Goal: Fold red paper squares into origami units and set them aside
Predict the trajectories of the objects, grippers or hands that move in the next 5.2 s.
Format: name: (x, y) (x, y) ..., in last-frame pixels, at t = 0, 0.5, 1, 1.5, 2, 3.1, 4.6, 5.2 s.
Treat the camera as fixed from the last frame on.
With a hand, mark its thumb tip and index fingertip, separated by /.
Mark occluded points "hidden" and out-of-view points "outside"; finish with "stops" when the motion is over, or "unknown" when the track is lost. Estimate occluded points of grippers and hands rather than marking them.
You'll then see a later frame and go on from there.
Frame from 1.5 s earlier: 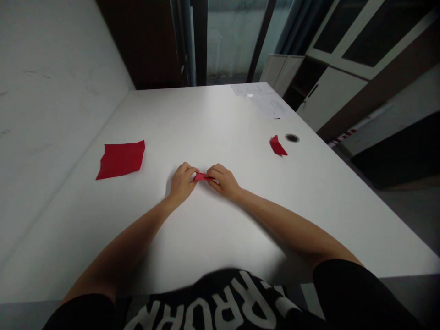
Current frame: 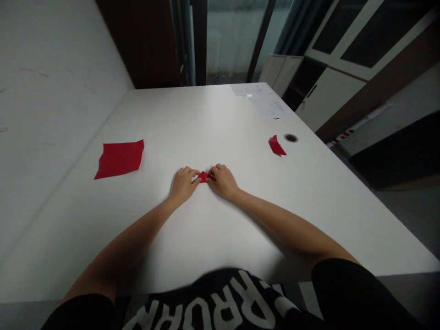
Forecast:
left hand: (201, 178)/(201, 175) (202, 176)/(202, 175) (201, 175)/(201, 175) (197, 171)/(198, 168) (199, 173)/(198, 166) (204, 176)/(201, 175) (204, 177)/(202, 178) (197, 173)/(194, 174)
right hand: (207, 179)/(209, 176) (207, 175)/(208, 175) (208, 171)/(208, 169) (208, 172)/(205, 163) (209, 172)/(204, 168) (210, 179)/(205, 173) (211, 171)/(210, 171) (204, 180)/(204, 167)

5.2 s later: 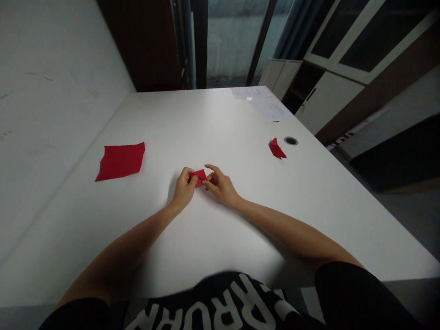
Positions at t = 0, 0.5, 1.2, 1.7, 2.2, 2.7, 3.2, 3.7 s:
folded red paper: (199, 177) (199, 178) (200, 182) (205, 184) (207, 187) (207, 175) (198, 185) (201, 179)
left hand: (197, 176)/(195, 176) (195, 171)/(196, 180) (198, 173)/(201, 171) (202, 178)/(204, 180) (204, 180)/(205, 186) (201, 176)/(201, 167) (199, 175)/(194, 172) (197, 174)/(196, 172)
right hand: (204, 183)/(205, 169) (203, 182)/(207, 180) (206, 181)/(209, 184) (208, 176)/(212, 180) (208, 177)/(211, 182) (212, 169)/(214, 175) (204, 181)/(206, 183) (205, 180)/(207, 182)

